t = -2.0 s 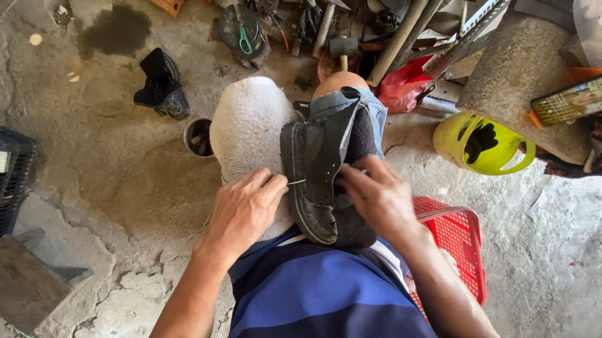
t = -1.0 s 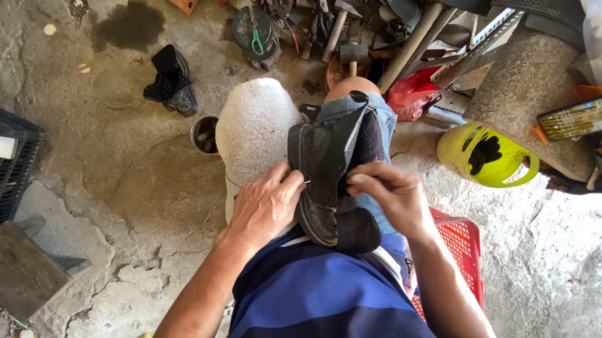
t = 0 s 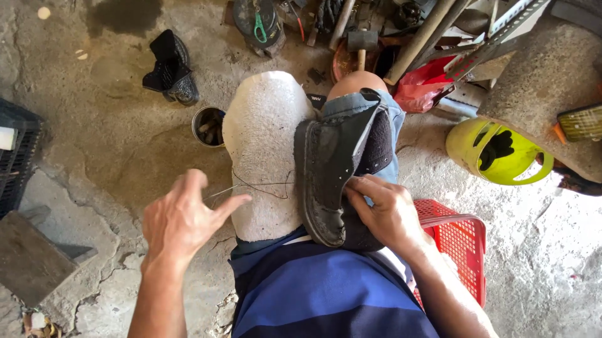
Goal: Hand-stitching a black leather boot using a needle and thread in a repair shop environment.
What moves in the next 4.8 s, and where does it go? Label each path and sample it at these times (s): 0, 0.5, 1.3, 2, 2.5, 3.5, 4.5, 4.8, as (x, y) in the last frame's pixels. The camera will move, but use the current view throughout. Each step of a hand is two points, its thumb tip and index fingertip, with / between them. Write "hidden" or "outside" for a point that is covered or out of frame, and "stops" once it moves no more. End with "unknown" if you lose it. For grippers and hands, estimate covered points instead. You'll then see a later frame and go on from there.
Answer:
black leather boot with open flaps: (342, 169) (342, 170) (345, 169) (344, 173) (343, 173) (341, 170) (355, 171) (353, 171)
stitching awl needle: (214, 195) (231, 198) (301, 225) (235, 221) (170, 224) (310, 232) (313, 208) (317, 204)
thin black thread: (268, 187) (273, 194) (233, 198) (263, 212) (237, 194) (234, 195) (262, 192) (262, 192)
left hand: (245, 202)/(203, 191) (246, 186)/(247, 186) (298, 213)/(280, 231) (254, 227)/(256, 232) (184, 205)/(181, 186) (304, 210)/(315, 194) (292, 234)/(307, 211) (296, 231)/(311, 206)
right hand: (347, 191)/(343, 186) (351, 201)/(359, 171) (319, 174)/(345, 196) (340, 193)/(343, 197) (416, 180)/(418, 176) (384, 189)/(384, 209) (345, 201)/(339, 199) (344, 201)/(339, 203)

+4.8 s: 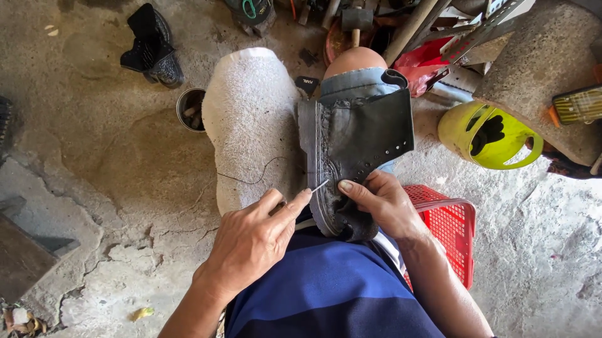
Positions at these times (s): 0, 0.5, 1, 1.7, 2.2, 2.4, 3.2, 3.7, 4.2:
black leather boot with open flaps: (351, 155) (335, 154) (334, 153) (336, 157) (335, 158) (334, 158) (335, 159) (330, 160) (330, 160)
stitching awl needle: (315, 189) (301, 177) (300, 177) (300, 177) (301, 176) (302, 177) (230, 185) (251, 203) (245, 194)
thin black thread: (261, 176) (261, 176) (261, 176) (261, 176) (278, 163) (280, 158) (269, 178) (283, 177) (284, 159)
left hand: (294, 217)/(309, 191) (286, 206)/(296, 176) (283, 193)/(312, 172) (281, 187)/(297, 178) (286, 182)/(294, 178) (289, 182)/(293, 183) (262, 187)/(224, 201) (282, 201)/(264, 212) (269, 184)/(253, 207)
right hand: (342, 185)/(337, 187) (323, 178)/(320, 174) (311, 176)/(315, 181) (347, 175)/(340, 170) (356, 182)/(350, 179) (338, 175)/(335, 173) (334, 179)/(330, 169) (446, 155)/(452, 147) outside

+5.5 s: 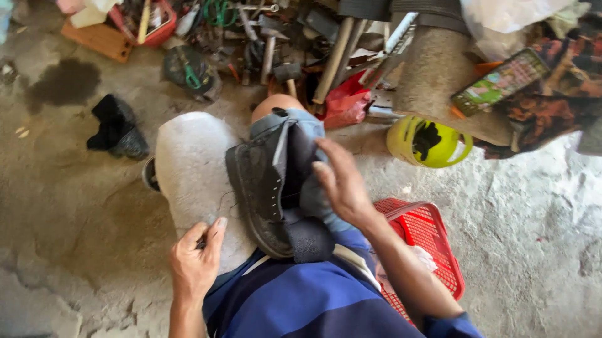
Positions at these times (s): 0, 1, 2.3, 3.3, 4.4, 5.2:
black leather boot with open flaps: (273, 188) (278, 183) (283, 186) (277, 183) (330, 188) (339, 209)
stitching awl needle: (202, 241) hidden (90, 294) (266, 237) (285, 266) (277, 292)
thin black thread: (226, 202) (212, 219) hidden (200, 227) (190, 248) (190, 248)
left hand: (221, 224)/(212, 248) (246, 225)/(240, 242) (103, 281)/(97, 282) (249, 224)/(258, 205) (297, 252)/(279, 221) (292, 273)/(279, 248)
right hand: (319, 166)/(319, 142) (262, 194)/(276, 203) (356, 182)/(359, 172) (311, 182)/(318, 202) (319, 215)/(328, 237) (319, 260)/(311, 230)

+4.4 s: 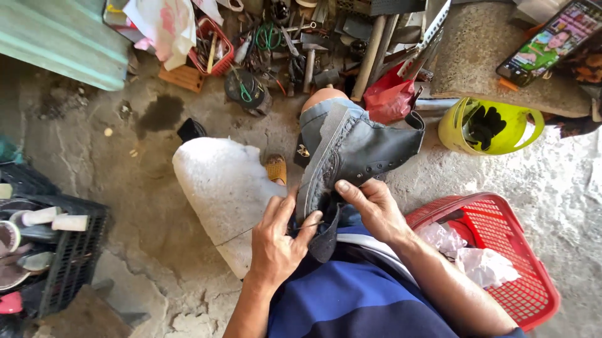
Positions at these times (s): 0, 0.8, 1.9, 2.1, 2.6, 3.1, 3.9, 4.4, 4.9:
black leather boot with open flaps: (352, 161) (358, 179) (334, 163) (335, 159) (341, 166) (308, 159) (320, 165) stops
stitching awl needle: (306, 226) (296, 244) (296, 242) (295, 232) (276, 212) (253, 222) (217, 217) (250, 197) (281, 177)
thin black thread: (235, 237) (235, 237) (235, 237) (235, 237) (235, 237) (235, 237) (249, 189) (241, 129) (241, 129)
left hand: (317, 214)/(300, 186) (310, 230)/(295, 203) (305, 234)/(290, 201) (301, 229)/(290, 194) (280, 215)/(279, 182) (255, 222)/(248, 191) (233, 203)/(236, 195) (270, 198)/(273, 174) (266, 200)/(277, 178)
right hand: (339, 184)/(351, 206) (339, 223)/(333, 199) (300, 199)/(310, 209) (296, 189)/(300, 196) (308, 194)/(310, 199) (272, 196)/(285, 209) (305, 187)/(327, 198) (311, 184)/(311, 194) (306, 185)/(311, 194)

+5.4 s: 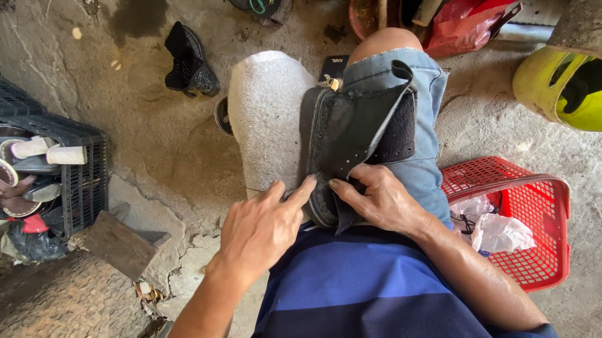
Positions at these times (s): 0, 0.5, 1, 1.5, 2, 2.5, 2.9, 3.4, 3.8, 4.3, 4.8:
black leather boot with open flaps: (357, 146) (351, 147) (353, 154) (354, 151) (356, 150) (354, 155) (358, 155) (358, 165) (355, 160) (355, 161) (355, 152)
stitching awl needle: (316, 183) (315, 181) (314, 180) (310, 179) (314, 179) (306, 182) (229, 198) (253, 193) (275, 191) (302, 188) (305, 264)
thin black thread: (262, 191) hidden hidden hidden hidden hidden (278, 211) (275, 225) (270, 214) (273, 198) (249, 266)
left hand: (303, 211)/(312, 176) (302, 194)/(320, 185) (289, 194)/(317, 182) (287, 190)/(311, 179) (313, 186)/(301, 189) (314, 189)/(297, 188) (254, 207)/(220, 215) (268, 191)/(271, 203) (245, 192)/(249, 195) (293, 184)/(299, 184) (308, 240)/(296, 264)
right hand: (333, 183)/(357, 195) (334, 182)/(347, 192) (509, 151)/(523, 128) (378, 206)/(374, 198) (348, 170)/(350, 173) (349, 181)/(344, 178) (354, 176)/(351, 171) (359, 190)/(360, 162) (339, 179)/(352, 185) (336, 181)/(351, 192) (323, 163)/(347, 174)

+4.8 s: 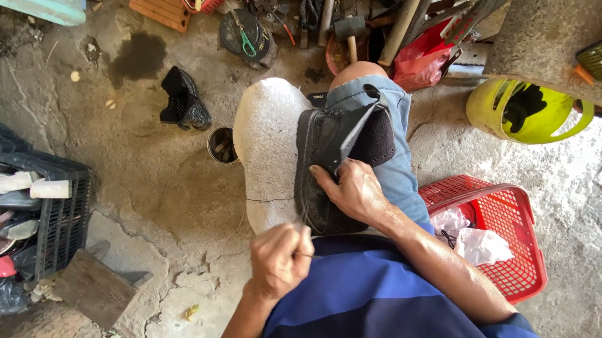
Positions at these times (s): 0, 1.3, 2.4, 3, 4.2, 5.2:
stitching awl needle: (305, 254) (271, 218) (157, 240) (299, 226) (308, 201) (310, 194)
thin black thread: (271, 200) (285, 200) (266, 180) (252, 190) (256, 196) (256, 196)
left hand: (306, 231)/(295, 256) (279, 211)/(285, 200) (171, 217)/(162, 205) (301, 207)/(307, 200) (290, 228)/(302, 203) (299, 221)/(305, 196)
right hand: (314, 169)/(335, 180) (330, 175)/(334, 186) (438, 157)/(438, 148) (370, 178)/(369, 193) (333, 188)/(340, 195) (332, 189)/(332, 190)

